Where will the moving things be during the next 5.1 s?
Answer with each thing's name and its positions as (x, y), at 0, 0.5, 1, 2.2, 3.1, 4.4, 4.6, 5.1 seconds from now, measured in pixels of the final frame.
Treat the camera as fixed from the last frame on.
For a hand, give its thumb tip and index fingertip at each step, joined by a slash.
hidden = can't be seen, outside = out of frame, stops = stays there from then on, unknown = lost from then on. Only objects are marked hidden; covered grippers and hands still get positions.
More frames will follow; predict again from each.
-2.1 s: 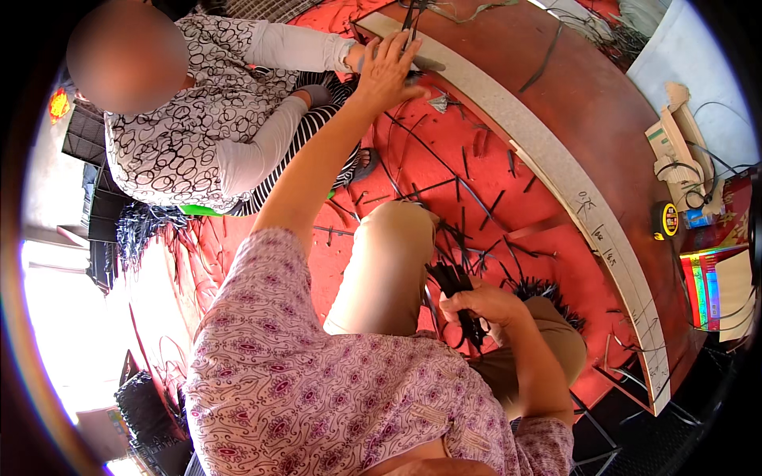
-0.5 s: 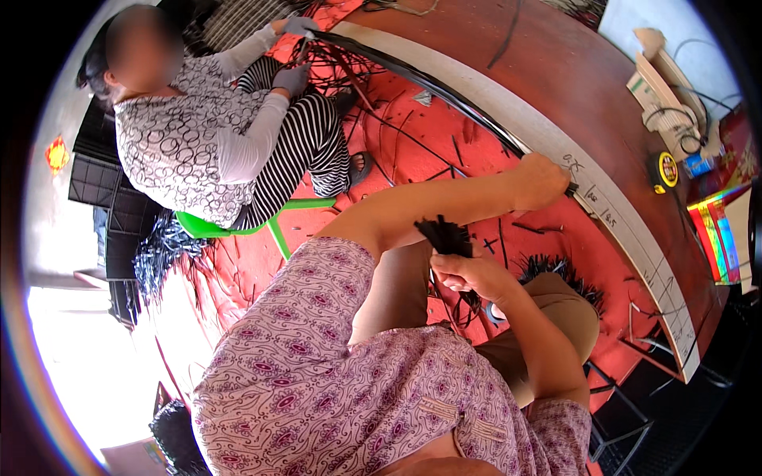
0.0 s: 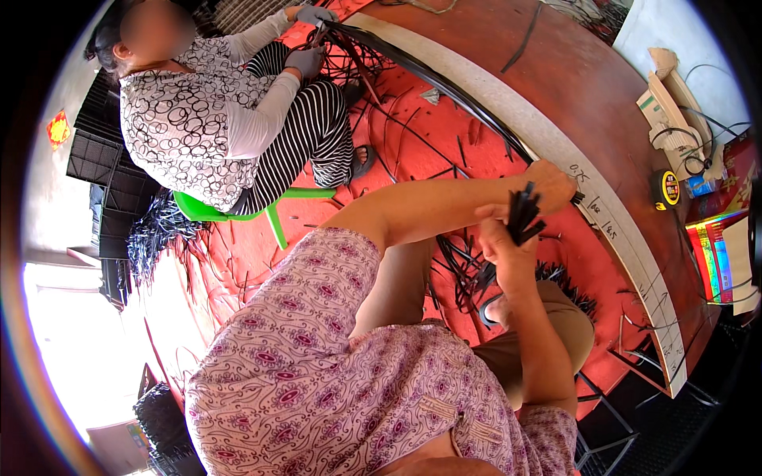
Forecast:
thick bundle of black plastic strips: (512, 236) (533, 258) (531, 243) (558, 266) (527, 259) (513, 279) (512, 277) (510, 294)
thin bunch of long black plastic strips: (450, 89) (467, 101) (472, 115) hidden hidden hidden hidden hidden
left hand: (561, 199)/(558, 192) (567, 199)/(561, 195) (583, 166)/(563, 177) (608, 179)/(590, 192) (599, 167)/(577, 176) (600, 223)/(580, 209) (595, 203)/(592, 197) (590, 216)/(609, 205)
right hand: (484, 222)/(485, 217) (594, 219)/(578, 217) (583, 185)/(568, 189) (559, 207)/(571, 196) (556, 188)/(560, 183) (535, 192)/(541, 185) (525, 209)/(523, 217) (525, 215)/(533, 201)

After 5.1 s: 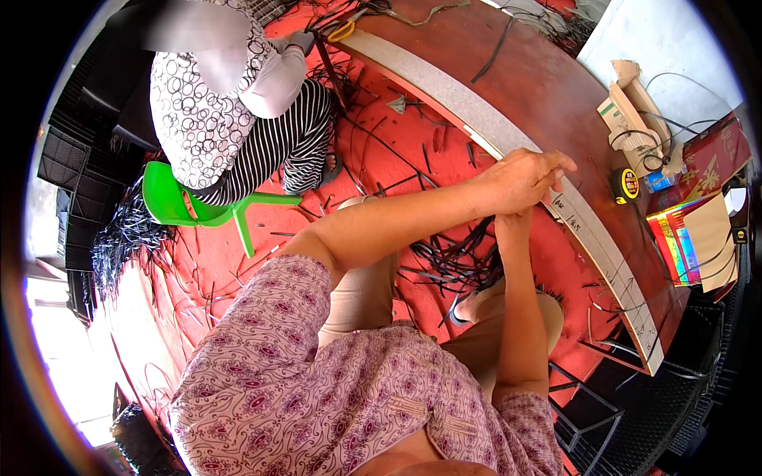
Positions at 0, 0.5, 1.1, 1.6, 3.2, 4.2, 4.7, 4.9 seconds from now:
thick bundle of black plastic strips: (486, 262) (484, 241) (467, 222) stops
left hand: (553, 173)/(568, 167) (559, 141)/(554, 148) (556, 140)/(547, 150) (550, 138)/(536, 149) (544, 142)/(530, 150) stops
right hand: (496, 186)/(502, 177) (499, 180)/(506, 164) (496, 166)/(490, 166) (488, 163)/(485, 173) (478, 164)/(480, 173) stops

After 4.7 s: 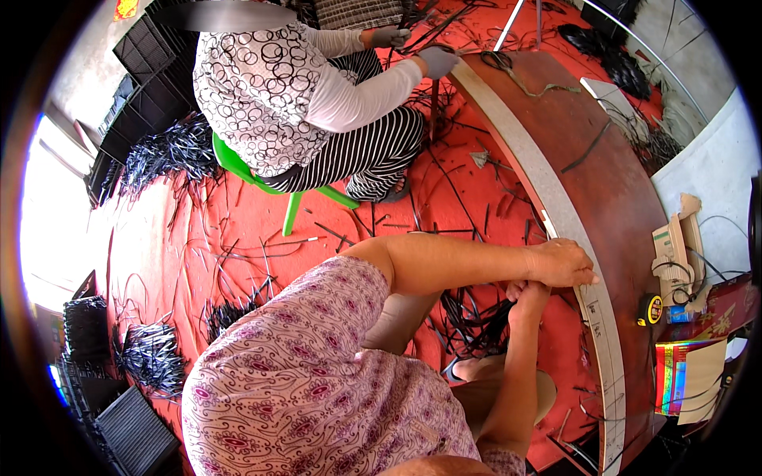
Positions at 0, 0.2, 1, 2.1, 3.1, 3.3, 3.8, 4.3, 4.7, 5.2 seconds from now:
thick bundle of black plastic strips: (498, 317) (497, 317) (517, 305) (514, 323) (514, 331) (515, 331) (513, 329) (520, 329) (523, 327) (553, 341)
thin bunch of long black plastic strips: hidden hidden hidden (502, 195) (510, 177) (513, 183) (520, 192) (507, 171) (507, 163) (501, 318)
left hand: (595, 282)/(579, 278) (596, 282)/(578, 278) (596, 228)/(587, 214) (522, 267)/(527, 260) (565, 299)/(564, 294) (567, 299)/(564, 292) (565, 295)/(560, 286) (566, 300)/(556, 295) (564, 301)/(564, 294) (574, 303)/(563, 299)
right hand: (530, 266)/(529, 273) (530, 266)/(529, 272) (551, 245)/(543, 262) (576, 291)/(559, 302) (587, 314)/(569, 314) (587, 315)/(568, 316) (580, 312)/(562, 312) (579, 294)/(570, 305) (582, 288)/(573, 293) (575, 301)/(585, 287)

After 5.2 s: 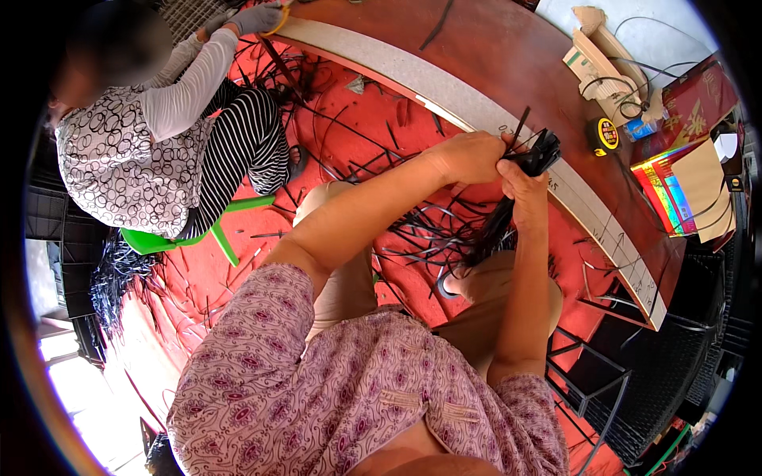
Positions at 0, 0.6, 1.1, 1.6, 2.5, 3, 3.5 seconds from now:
thick bundle of black plastic strips: (502, 214) (502, 206) (496, 194) (484, 196) (497, 188) (490, 181) (485, 177)
left hand: (503, 163)/(491, 166) (502, 182)/(518, 147) (518, 157)/(509, 169) (517, 168)/(509, 176) (322, 76)/(290, 48) (285, 34)/outside (336, 65)/(322, 46)
right hand: (499, 161)/(505, 140) (496, 152)/(507, 150) (547, 135)/(540, 145) (541, 130)/(526, 142) (577, 132)/(561, 146) (565, 125)/(550, 139) (559, 118)/(543, 133)

